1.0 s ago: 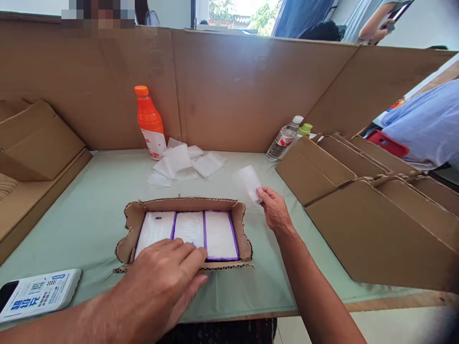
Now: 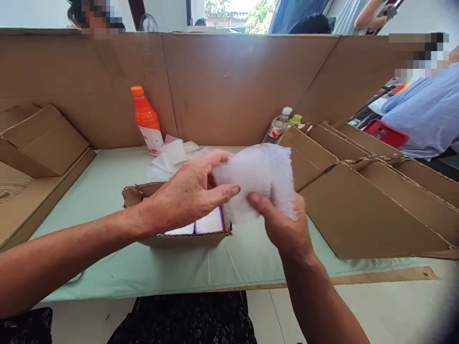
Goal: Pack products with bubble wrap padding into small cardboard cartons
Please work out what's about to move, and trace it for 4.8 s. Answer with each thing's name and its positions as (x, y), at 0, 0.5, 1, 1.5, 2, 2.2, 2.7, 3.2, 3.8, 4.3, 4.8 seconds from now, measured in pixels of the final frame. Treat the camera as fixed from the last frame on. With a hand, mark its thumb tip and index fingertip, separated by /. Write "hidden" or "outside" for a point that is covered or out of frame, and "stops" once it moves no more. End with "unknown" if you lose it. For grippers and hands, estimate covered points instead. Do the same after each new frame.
small cardboard carton with purple-edged tissue packs: (179, 222) (177, 214) (190, 170) (185, 166) stops
wide folded bubble wrap sheet: (257, 180) (242, 212) (234, 172) (209, 218) (201, 217) (201, 210) (212, 222) (188, 230) (184, 196) (187, 158) (184, 156)
left hand: (236, 183)/(237, 163) (117, 228)/(134, 213) unknown
right hand: (255, 194)/(255, 173) (232, 219)/(230, 211) (223, 173)/(223, 171) (219, 219)/(217, 211) (222, 206)/(215, 205) (210, 204)/(203, 203) (258, 209)/(258, 209) (189, 249)/(192, 226) (207, 191)/(209, 189) (209, 158)/(212, 155) (225, 150)/(221, 157)

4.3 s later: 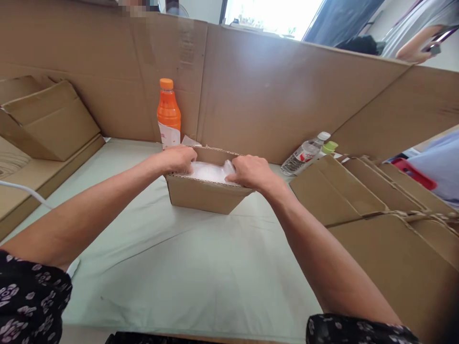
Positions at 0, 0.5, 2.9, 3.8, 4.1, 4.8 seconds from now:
small cardboard carton with snack bags: (47, 119) (47, 119) (117, 186) (180, 248) (187, 237) (203, 183)
wide folded bubble wrap sheet: (209, 172) (326, 183) stops
narrow bubble wrap strip: (219, 168) (219, 168) (219, 168) (219, 168) (219, 168) (247, 203)
left hand: (186, 171)/(190, 167) (163, 158)/(163, 148) (71, 193)/(71, 193) (140, 267)/(132, 258) (156, 259)/(147, 256) (174, 241)/(171, 229)
right hand: (234, 177)/(237, 174) (262, 176)/(253, 182) (271, 234)/(269, 231) (264, 223)/(259, 222) (223, 300)/(232, 252) (256, 214)/(257, 202)

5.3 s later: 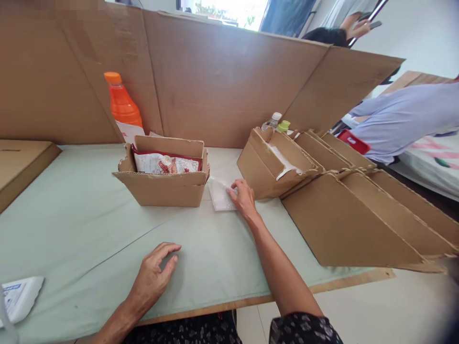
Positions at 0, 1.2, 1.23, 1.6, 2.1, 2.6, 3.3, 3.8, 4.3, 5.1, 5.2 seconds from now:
small cardboard carton with snack bags: (166, 174) (166, 174) (166, 174) (166, 174) (166, 174) (166, 174) (166, 174) (169, 167) (170, 170) (320, 243) (318, 237)
narrow bubble wrap strip: (222, 195) (211, 225) (211, 226) (210, 224) (207, 238) (202, 248) (226, 232) (177, 177) (296, 214) stops
left hand: (177, 254)/(182, 249) (194, 244)/(188, 220) (195, 244)/(191, 223) (197, 250)/(195, 226) (192, 257)/(196, 242) (185, 256)/(185, 238) (169, 234)/(163, 206) (136, 191)/(140, 173) (135, 187)/(123, 171) (256, 227)/(258, 208) (260, 224)/(256, 206)
right hand: (229, 190)/(230, 189) (221, 249)/(219, 239) (221, 251)/(219, 241) (212, 268)/(207, 258) (213, 276)/(208, 265) (208, 275)/(202, 262) (220, 232)/(219, 230) (173, 167)/(172, 172) (218, 177)/(221, 171) (312, 296)/(323, 286) (307, 301)/(326, 288)

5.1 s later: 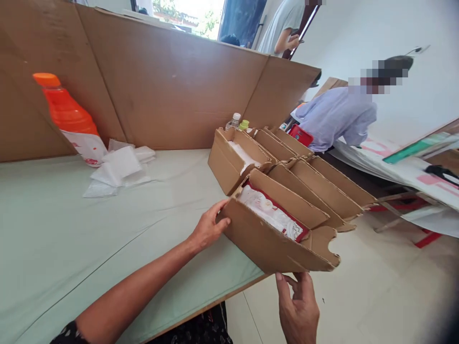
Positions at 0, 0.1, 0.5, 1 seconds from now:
small cardboard carton with snack bags: (276, 225) (275, 219) (277, 211) (282, 208)
left hand: (226, 221)/(226, 203) (230, 217)/(225, 201) (249, 235)/(243, 214) (241, 246)/(248, 236)
right hand: (275, 271)/(284, 260) (273, 277)/(286, 261) (264, 265)/(274, 248) (314, 211)/(307, 206)

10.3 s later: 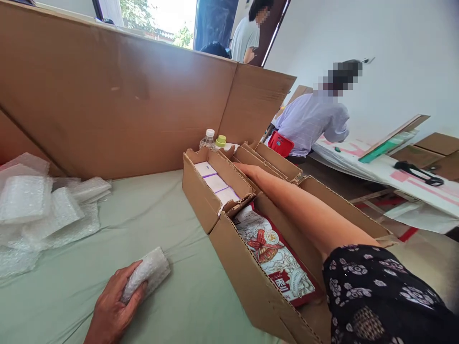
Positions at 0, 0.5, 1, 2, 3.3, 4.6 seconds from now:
small cardboard carton with snack bags: (269, 268) (269, 268) (269, 268) (269, 268) (83, 267) (23, 308)
small bubble wrap roll: (147, 273) (144, 270) (29, 185) (76, 184) stops
left hand: (142, 284)/(140, 268) (134, 280)/(139, 261) (46, 207)/(1, 172) outside outside outside

